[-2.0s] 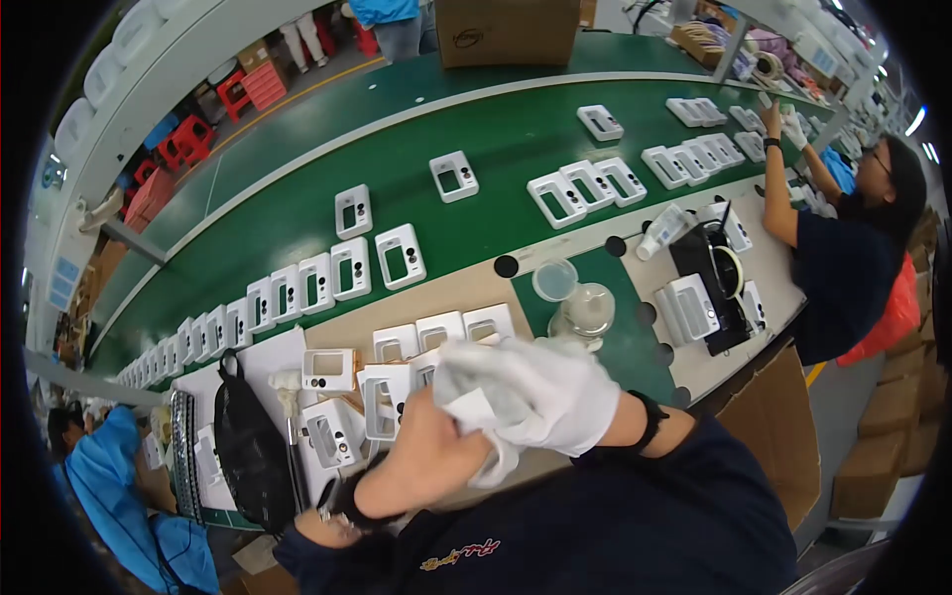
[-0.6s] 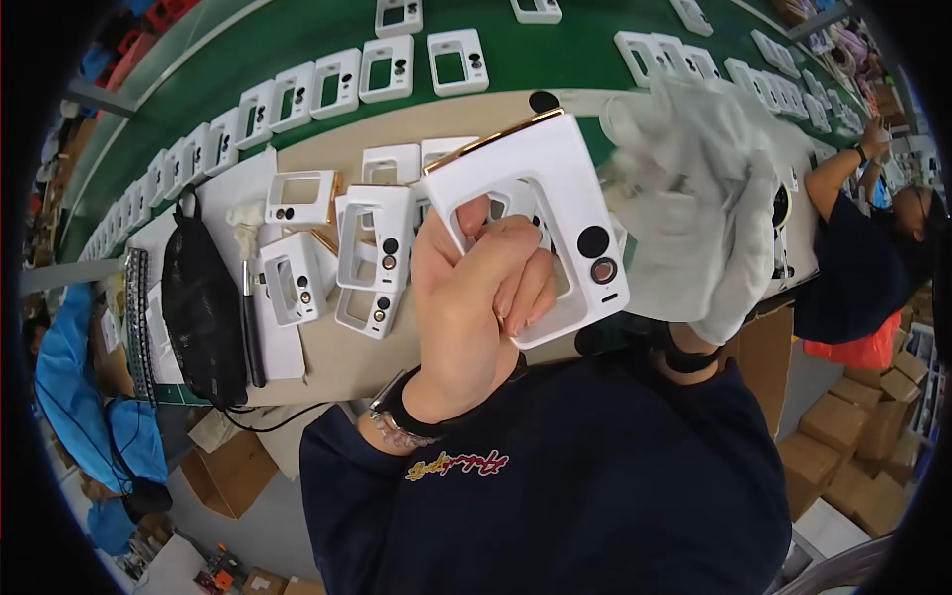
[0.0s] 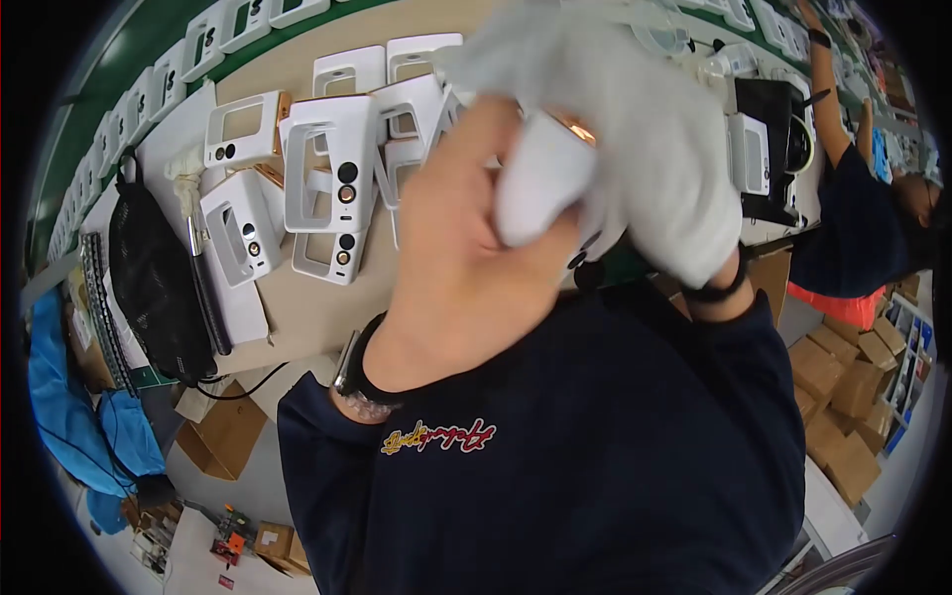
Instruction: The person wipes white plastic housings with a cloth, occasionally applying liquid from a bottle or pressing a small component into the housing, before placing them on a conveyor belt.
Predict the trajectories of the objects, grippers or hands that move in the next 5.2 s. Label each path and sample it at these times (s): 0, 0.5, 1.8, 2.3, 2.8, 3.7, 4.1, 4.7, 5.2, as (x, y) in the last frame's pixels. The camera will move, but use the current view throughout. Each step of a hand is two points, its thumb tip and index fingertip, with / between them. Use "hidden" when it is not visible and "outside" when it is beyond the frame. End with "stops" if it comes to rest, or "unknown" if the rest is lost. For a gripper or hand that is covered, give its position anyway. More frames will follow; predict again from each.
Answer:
white housing with gold trim: (547, 178) (473, 109) (488, 194) (437, 152) (492, 110) outside outside hidden hidden
white housing with gold trim: (224, 12) (224, 12) (224, 12) (224, 12) (224, 12) outside outside (504, 308) (509, 281)
white wiping cloth: (610, 104) (572, 203) (664, 134) (617, 289) (628, 252) (723, 224) (803, 225) (655, 282) (633, 230)
left hand: (546, 186)/(551, 142) (448, 89)/(422, 78) (305, 145)/(495, 64) (287, 127)/(404, 32) (480, 102)/(476, 5) outside unknown
right hand: (575, 166)/(558, 106) (510, 216)/(560, 89) (593, 184)/(604, 106) (567, 275)/(581, 165) (562, 265)/(555, 199) (672, 240)/(724, 199) (851, 217)/(837, 154) (552, 331)/(523, 309) (586, 298)/(542, 235)

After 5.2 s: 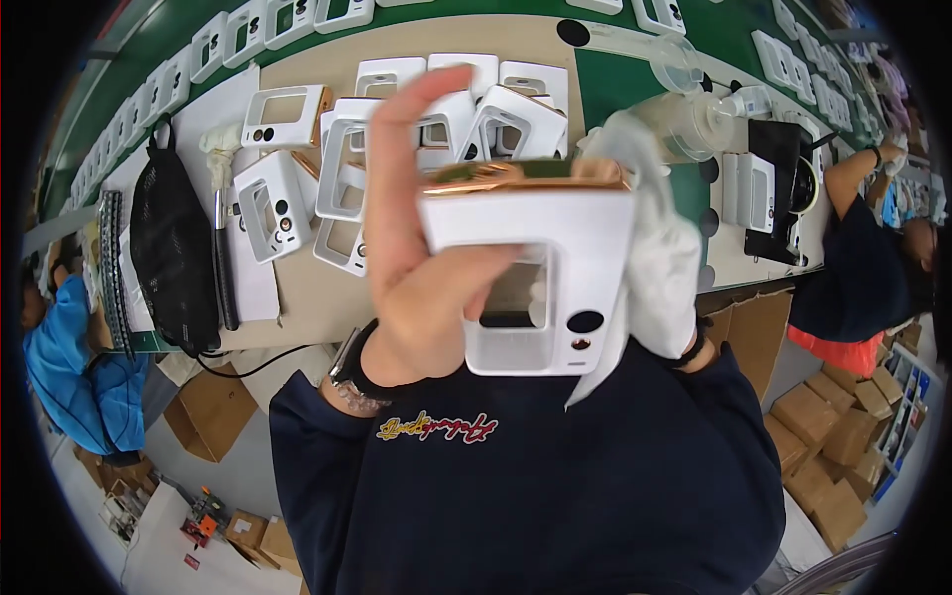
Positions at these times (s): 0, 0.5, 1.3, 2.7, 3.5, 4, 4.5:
white housing with gold trim: (533, 268) (511, 191) (498, 157) (490, 148) (562, 174) (513, 186) (483, 118)
white wiping cloth: (640, 223) (616, 204) (696, 203) (683, 189) (673, 187) (641, 214) (634, 221)
left hand: (533, 241)/(482, 86) (465, 158)/(427, 63) (468, 140)/(491, 46) (360, 69)/(498, 29) (632, 219)/(570, 69) (427, 104)/(477, 64) (493, 78)/(538, 58)
right hand: (599, 277)/(567, 222) (585, 273)/(557, 218) (741, 171)/(693, 155) (736, 185)/(715, 133) (617, 160)/(618, 166) (657, 186)/(613, 173) (666, 223)/(612, 150)

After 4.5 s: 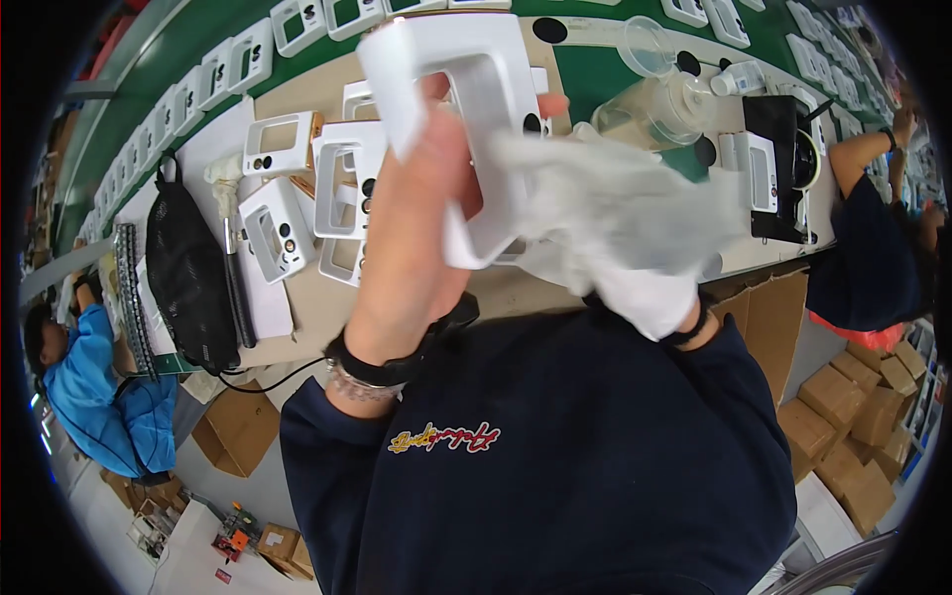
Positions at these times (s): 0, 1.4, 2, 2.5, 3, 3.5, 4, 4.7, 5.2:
white housing with gold trim: (454, 131) outside stops
white housing with gold trim: hidden outside outside outside outside outside outside (361, 124) (290, 289)
white wiping cloth: (610, 216) (708, 258) (610, 206) (616, 209) (616, 209) (616, 209) (679, 259) (285, 281) (473, 210)
left hand: (427, 105)/(493, 68) outside (599, 298)/(645, 278) (628, 238)/(658, 207) (737, 397)/(740, 382) (408, 117)/(439, 88) outside (284, 226)/(258, 134) (281, 308)/(269, 211)
right hand: (626, 217)/(575, 149) (675, 265)/(660, 223) (673, 224)/(691, 136) (841, 269)/(835, 164) unknown

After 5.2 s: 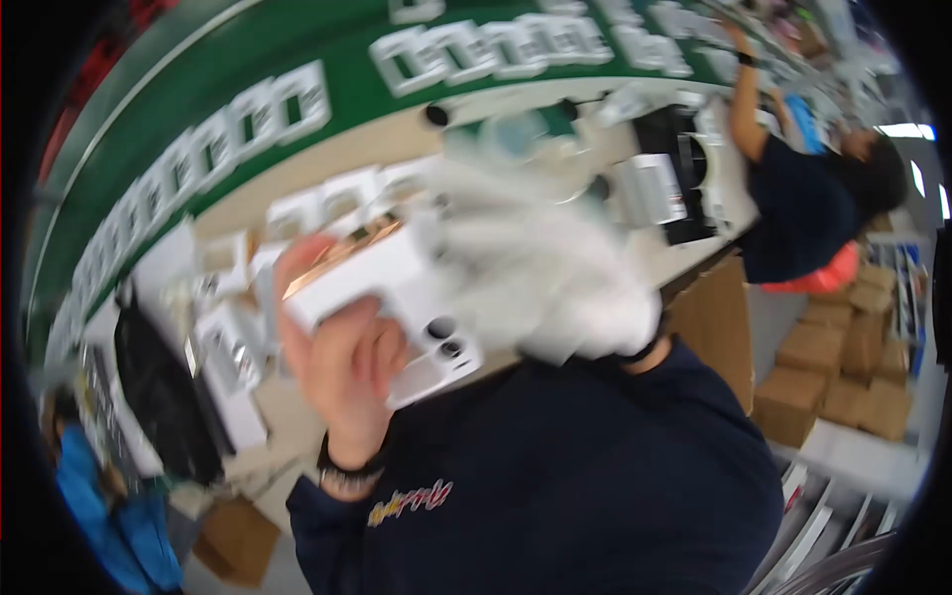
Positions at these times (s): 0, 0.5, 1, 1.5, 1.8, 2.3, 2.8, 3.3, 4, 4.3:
white housing with gold trim: (390, 309) (364, 287) (324, 322) (287, 347) (267, 360) (343, 414) (422, 406) (253, 422) (210, 398) (172, 366)
white wiping cloth: (513, 245) (432, 333) (412, 323) (385, 385) (516, 254) (546, 223) (576, 240) (421, 229) (428, 249) (259, 462)
left hand: (358, 337)/(345, 255) (359, 306)/(335, 246) (362, 333)/(326, 261) (375, 388)/(274, 281) (255, 348)/(215, 262) (338, 393)/(304, 289) (417, 387)/(449, 342) (240, 399)/(227, 345) (173, 374)/(186, 303) (128, 371)/(146, 312)
right hand: (509, 316)/(456, 228) (423, 354)/(377, 267) (391, 312)/(348, 268) (367, 399)/(311, 372) (521, 280)/(476, 222) (545, 266)/(522, 175) (537, 242)/(506, 139) (442, 252)/(407, 207) (421, 235)/(383, 196) (257, 468)/(220, 450)

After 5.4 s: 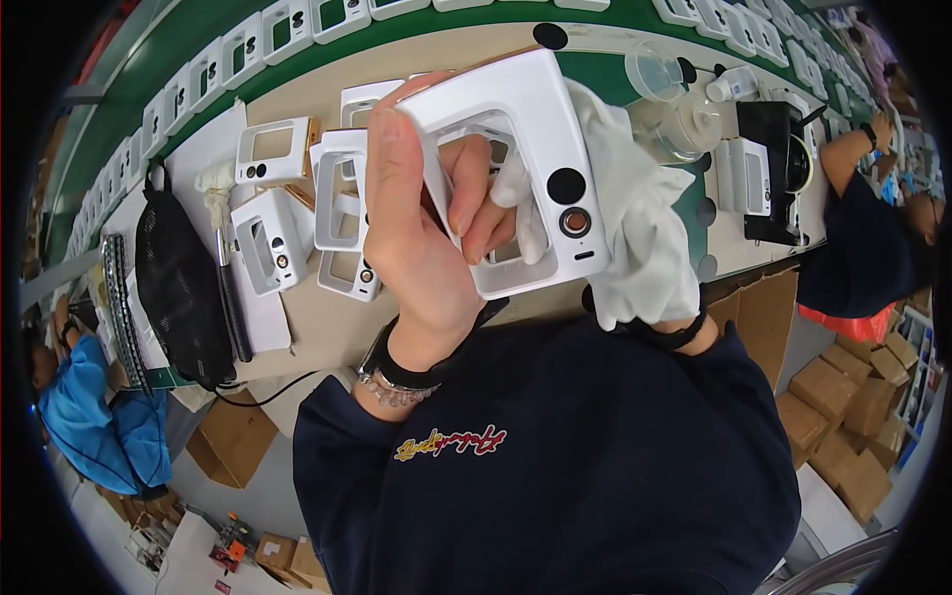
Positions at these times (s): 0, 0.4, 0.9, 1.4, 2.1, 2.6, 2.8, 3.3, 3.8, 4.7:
white housing with gold trim: (509, 176) (521, 185) (554, 185) (428, 171) (533, 164) outside outside outside stops
white housing with gold trim: (322, 5) (322, 5) (322, 5) (322, 5) (322, 5) (322, 5) (322, 5) outside (469, 192) (449, 143)
white wiping cloth: (632, 216) (628, 223) (646, 173) (575, 203) (632, 218) (731, 293) (744, 254) (743, 288) (601, 205) (541, 255)
left hand: (392, 117)/(473, 92) (411, 133)/(485, 94) (530, 150)/(434, 71) (282, 149)/(420, 69) (596, 211)/(467, 51) outside outside outside (541, 169)/(376, 25) (417, 166)/(363, 87)
right hand: (587, 219)/(576, 165) (592, 188)/(541, 127) (623, 197)/(589, 155) (545, 206)/(513, 172) (571, 227)/(571, 190) (678, 322)/(695, 280) (701, 262)/(721, 232) (704, 268)/(725, 235) (535, 210)/(514, 111) (508, 232)/(515, 173)

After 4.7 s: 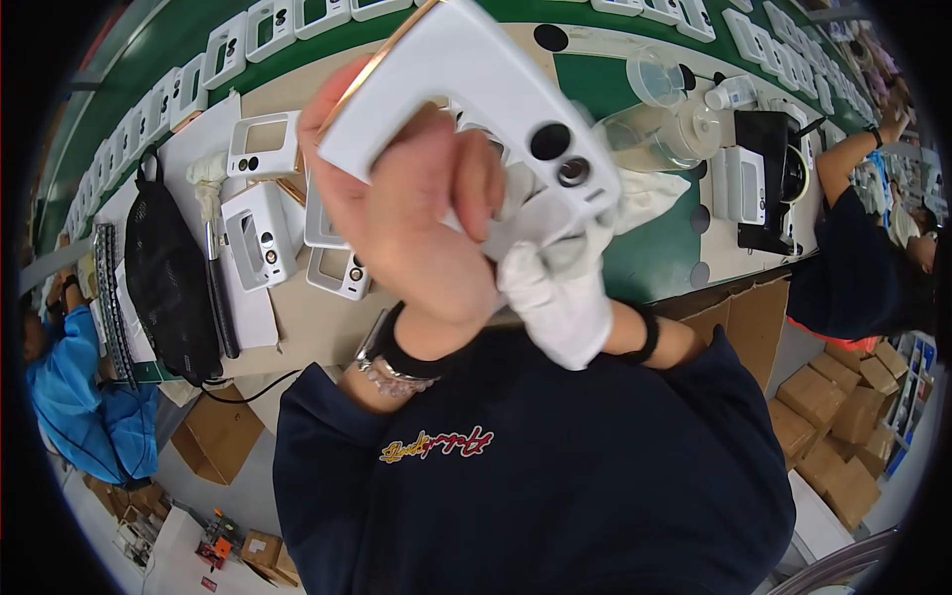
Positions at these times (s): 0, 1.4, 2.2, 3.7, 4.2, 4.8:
white housing with gold trim: (476, 134) (501, 178) (304, 140) outside hidden hidden
white housing with gold trim: (226, 49) (226, 49) (226, 49) (311, 26) (395, 194) (373, 279)
white wiping cloth: (558, 245) (588, 99) (531, 303) (719, 342) (580, 99) (769, 160)
left hand: (452, 148)/(403, 69) (492, 205)/(430, 93) (207, 164)/(279, 114) (287, 10)/outside (200, 71)/outside (249, 282)/(246, 171)
right hand: (529, 222)/(534, 168) (546, 75)/(499, 49) (444, 343)/(418, 279) (634, 403)/(647, 369) (508, 267)/(519, 11) (757, 117)/(752, 92)

